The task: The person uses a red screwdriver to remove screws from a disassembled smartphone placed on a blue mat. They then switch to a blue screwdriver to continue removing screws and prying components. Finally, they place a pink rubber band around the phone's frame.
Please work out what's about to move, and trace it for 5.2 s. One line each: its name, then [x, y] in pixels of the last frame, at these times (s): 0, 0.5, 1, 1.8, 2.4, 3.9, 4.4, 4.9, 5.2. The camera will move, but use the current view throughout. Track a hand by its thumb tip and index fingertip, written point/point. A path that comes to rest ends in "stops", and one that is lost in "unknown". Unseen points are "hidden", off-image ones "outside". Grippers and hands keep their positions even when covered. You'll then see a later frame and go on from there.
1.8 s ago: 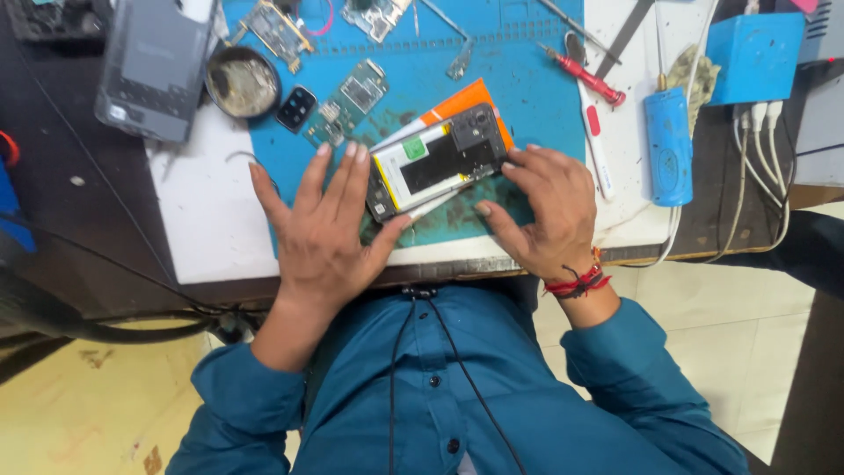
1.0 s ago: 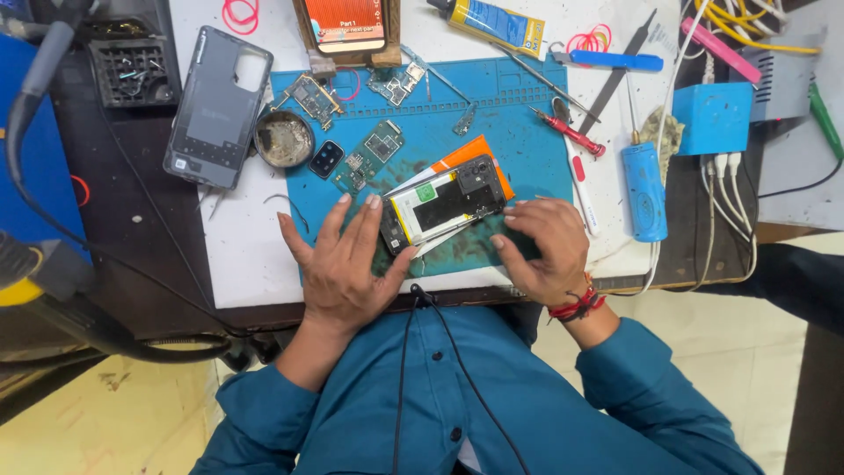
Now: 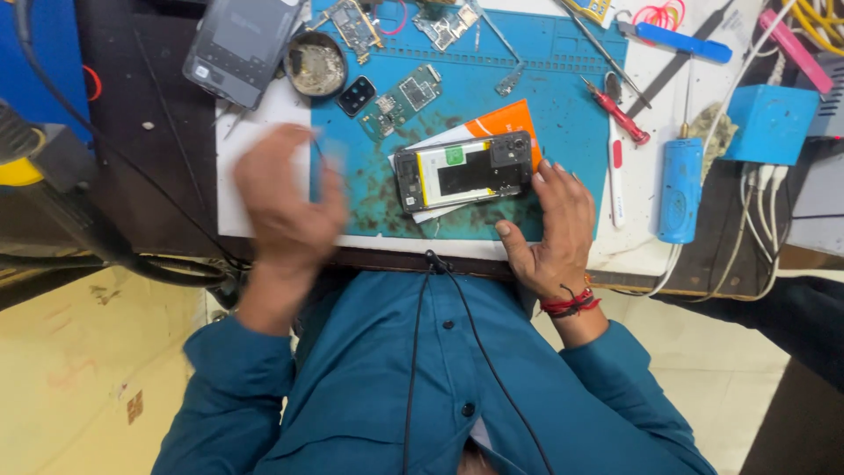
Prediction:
metal tweezers: [235, 116] [235, 116] [264, 172] [544, 176] [538, 176] [583, 136] [582, 183] [586, 187] [510, 205]
left hand: [338, 165]/[310, 131] [224, 141]/[211, 122] [235, 229]/[233, 218] [461, 207]/[446, 138] [460, 207]/[456, 142] [481, 242]/[468, 187] [483, 239]/[467, 186] [482, 246]/[468, 184] [467, 255]/[471, 143]
right hand: [497, 222]/[536, 176] [506, 221]/[535, 191] [517, 229]/[526, 212] [542, 173]/[544, 157] [524, 173]/[535, 152] [547, 122]/[553, 123] [553, 161]/[559, 164] [551, 184]/[553, 181] [478, 204]/[477, 198]

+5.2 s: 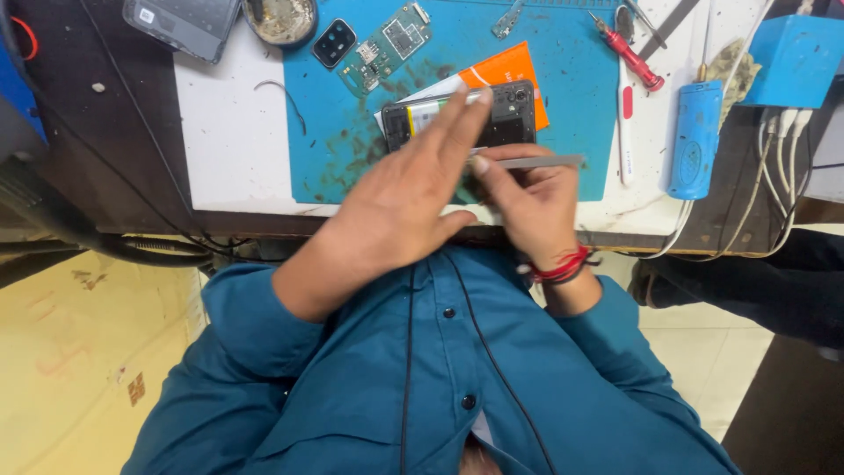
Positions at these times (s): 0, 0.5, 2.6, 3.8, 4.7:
black smartphone with exposed battery: [462, 123] [464, 135] [317, 119] [452, 175] [467, 184]
metal tweezers: [521, 162] [480, 186] [686, 21] stops
pink rubber band: hidden hidden hidden [545, 155] [468, 193]
left hand: [473, 219]/[478, 91] [458, 226]/[471, 79] [307, 102]/[309, 76] [459, 171]/[473, 150] [453, 204]/[438, 194]
right hand: [484, 163]/[482, 156] [453, 180]/[448, 165] unknown

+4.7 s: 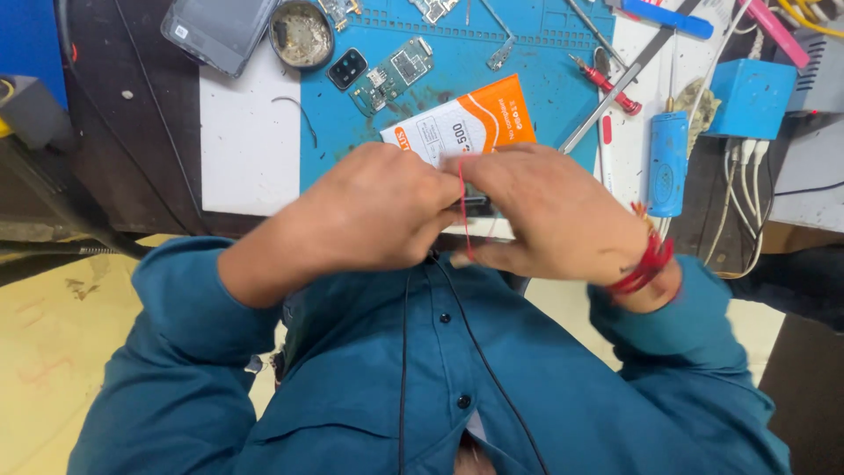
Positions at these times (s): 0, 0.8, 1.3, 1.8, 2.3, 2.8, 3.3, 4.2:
black smartphone with exposed battery: [464, 201] [491, 210] [406, 138] [465, 201] [468, 131] [449, 154] [435, 147] [442, 152]
pink rubber band: [464, 208] [491, 178] [435, 87] [483, 190] [390, 118] [444, 222] [439, 211] [437, 217]
left hand: [451, 218]/[437, 209] [468, 233]/[470, 205] [433, 111]/[450, 96] [466, 209]/[453, 192] [366, 109]/[413, 101] [390, 106]/[495, 141] [384, 104]/[476, 138] [393, 110]/[470, 119]
right hand: [471, 260]/[463, 187] [526, 46]/[460, 43] [541, 155]/[520, 160] [485, 181]/[478, 152] [511, 142]/[503, 129] [539, 91]/[527, 68] [516, 197]/[549, 137] [452, 258]/[462, 199]

